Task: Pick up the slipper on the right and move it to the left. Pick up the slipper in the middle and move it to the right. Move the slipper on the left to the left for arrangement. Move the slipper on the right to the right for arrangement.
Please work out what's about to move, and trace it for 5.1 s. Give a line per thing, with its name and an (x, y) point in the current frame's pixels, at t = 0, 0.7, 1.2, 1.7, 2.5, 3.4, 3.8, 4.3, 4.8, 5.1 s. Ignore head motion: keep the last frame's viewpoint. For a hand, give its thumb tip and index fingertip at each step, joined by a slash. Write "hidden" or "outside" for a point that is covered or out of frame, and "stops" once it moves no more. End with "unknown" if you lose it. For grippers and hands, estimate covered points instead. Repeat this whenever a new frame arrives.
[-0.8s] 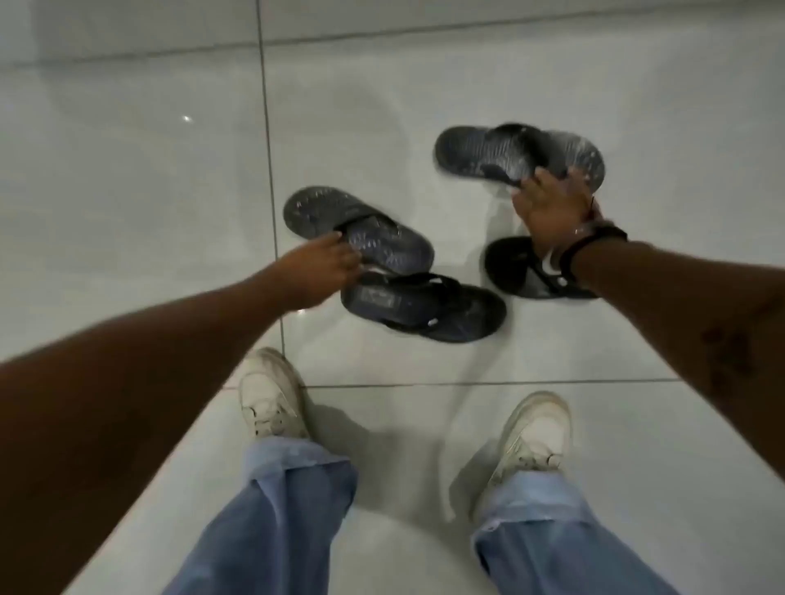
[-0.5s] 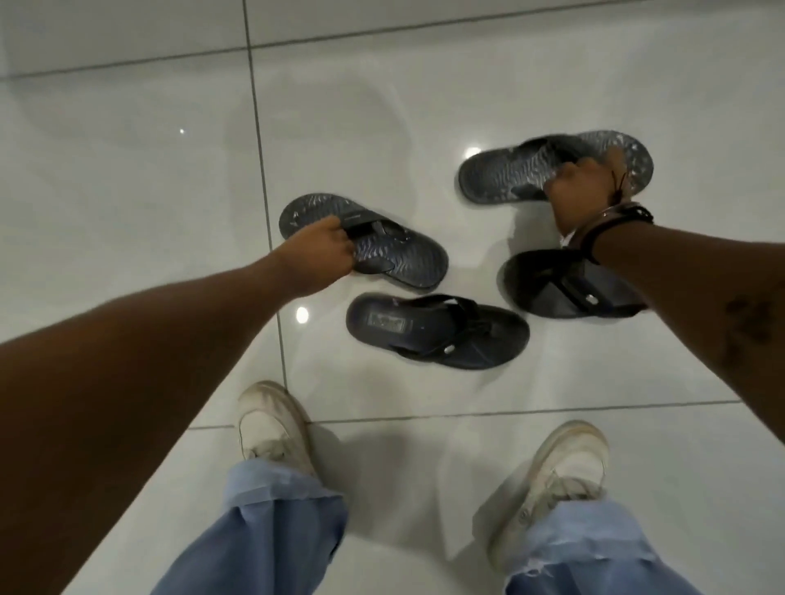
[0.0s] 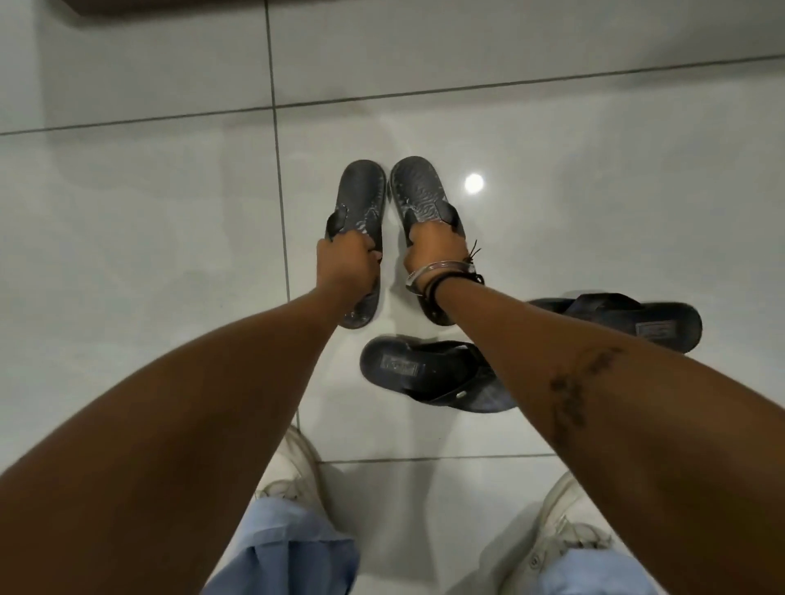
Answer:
dark patterned flip-flop: (357, 242) (357, 247) (357, 247) (357, 247) (362, 247) (247, 184) (258, 190) (256, 190) (264, 203) (260, 200)
dark patterned flip-flop: (429, 237) (434, 243) (434, 243) (434, 243) (434, 243) (304, 187) (318, 189) (322, 193) (328, 200) (324, 191)
black flip-flop with heel logo: (443, 374) (445, 372) (595, 370) (609, 300) (606, 289) stops
black flip-flop with heel logo: (613, 323) (612, 332) (729, 311) (704, 309) (689, 291) stops
left hand: (374, 247)/(375, 258) (487, 369)/(464, 374) (657, 395)/(651, 402) (643, 335)/(635, 341) (411, 232)/(399, 244) (278, 165)/(265, 165) (296, 165)/(272, 168) (298, 169)/(276, 175) (297, 189)/(282, 184) (296, 174)/(279, 181)
right hand: (418, 248)/(414, 244) (571, 316)/(584, 317) (715, 358)/(700, 347) (689, 345)/(680, 334) (481, 273)/(483, 240) (443, 276)/(452, 239) (444, 276)/(449, 237) (437, 281)/(449, 237) stops

